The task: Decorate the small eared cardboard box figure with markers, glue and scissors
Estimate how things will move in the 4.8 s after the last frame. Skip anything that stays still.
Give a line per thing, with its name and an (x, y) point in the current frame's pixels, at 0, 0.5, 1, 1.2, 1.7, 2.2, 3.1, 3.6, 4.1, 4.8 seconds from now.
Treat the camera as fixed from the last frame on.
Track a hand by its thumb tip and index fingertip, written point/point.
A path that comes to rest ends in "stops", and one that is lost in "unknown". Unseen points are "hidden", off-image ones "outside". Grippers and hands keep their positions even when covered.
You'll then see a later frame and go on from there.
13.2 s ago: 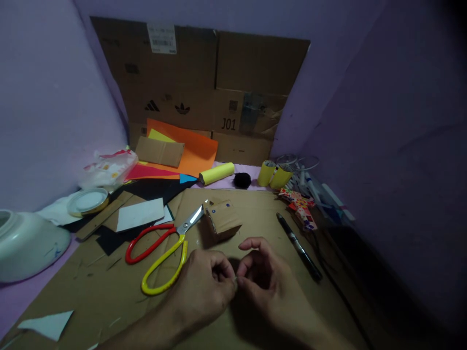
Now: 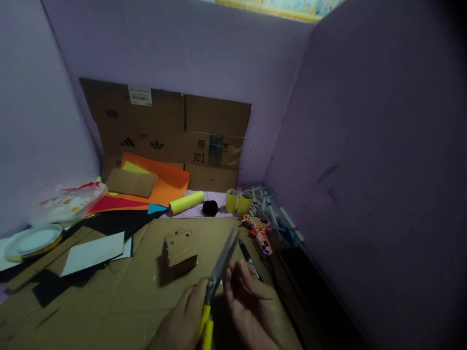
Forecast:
red and yellow handled scissors: (210, 290) (198, 289) (175, 281) (171, 275) (180, 282) (179, 278) (183, 280) (185, 281) (184, 295) (182, 312)
tiny white paper piece: hidden hidden (212, 293) (201, 312) (196, 316) hidden hidden hidden hidden hidden
left hand: (194, 316)/(211, 284) (180, 315)/(200, 280) (179, 298)/(179, 280) (185, 302)/(180, 276) (196, 307)/(190, 280) (196, 302)/(189, 280) (194, 303)/(189, 282) (196, 295)/(194, 281) unknown

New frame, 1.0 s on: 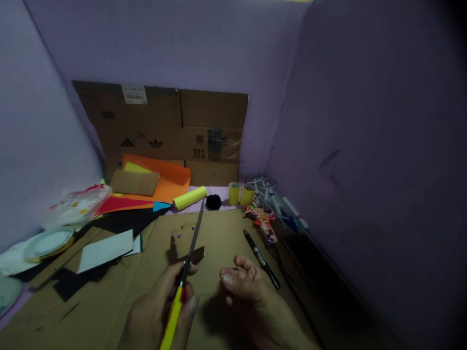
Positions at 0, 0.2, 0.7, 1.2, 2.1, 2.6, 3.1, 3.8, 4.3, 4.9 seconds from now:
red and yellow handled scissors: (185, 270) (181, 265) (191, 270) (189, 267) (193, 269) (195, 269) (195, 282) (194, 299) (195, 293) (185, 290)
tiny white paper piece: (221, 279) (212, 296) (207, 300) hidden hidden hidden hidden hidden hidden hidden
left hand: (191, 285)/(190, 269) (197, 288)/(190, 265) (207, 292)/(199, 269) (206, 287)/(199, 268) (205, 288)/(199, 271) (206, 281)/(203, 269) unknown
right hand: (222, 277)/(237, 262) (211, 298)/(225, 272) (208, 302)/(222, 278) (207, 309)/(220, 276) (206, 302)/(221, 283) (210, 297)/(224, 285) (214, 289)/(228, 281) (221, 284)/(235, 267) (220, 287)/(230, 265) (196, 310)/(212, 292)

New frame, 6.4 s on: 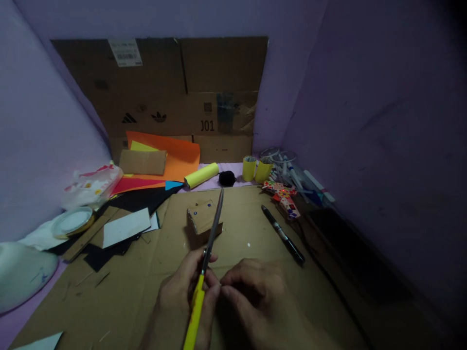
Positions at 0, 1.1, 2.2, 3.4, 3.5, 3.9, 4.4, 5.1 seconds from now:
red and yellow handled scissors: (205, 261) (206, 261) (217, 274) (210, 266) (209, 265) (175, 238) (156, 227) (162, 231)
tiny white paper piece: hidden (233, 264) hidden hidden hidden (243, 248) (245, 245) (246, 239)
left hand: (213, 278)/(211, 259) (206, 272)/(210, 260) (186, 283)/(216, 261) unknown
right hand: (226, 286)/(217, 293) (230, 266)/(236, 275) (245, 273)/(243, 271) (235, 266)/(249, 272) (239, 253)/(247, 264) (240, 250)/(243, 261) (241, 243)/(246, 258) (243, 237)/(250, 252)

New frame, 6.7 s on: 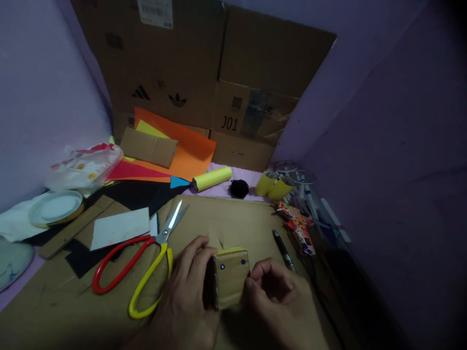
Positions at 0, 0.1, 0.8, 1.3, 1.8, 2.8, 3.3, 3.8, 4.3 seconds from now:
small eared cardboard box figure: (231, 278) (231, 278) (233, 283) (232, 282) (236, 287) (235, 287) (232, 278) (224, 271) (218, 261)
tiny white paper piece: hidden hidden hidden hidden hidden (240, 290) (237, 277) (226, 269) (220, 258)
left hand: (208, 286)/(217, 253) (207, 285)/(216, 253) (216, 287)/(220, 258) (211, 293)/(219, 256) (219, 293)/(222, 262) (215, 294)/(222, 259) (212, 286)/(214, 251) (205, 274)/(205, 242) (203, 267)/(198, 236)
right hand: (245, 278)/(250, 286) (245, 281)/(252, 287) (248, 284)/(247, 298) (255, 289)/(244, 285) (247, 291)/(241, 294) (247, 289)/(247, 302) (279, 248)/(283, 240) (298, 242)/(295, 239) (384, 210)/(370, 212)

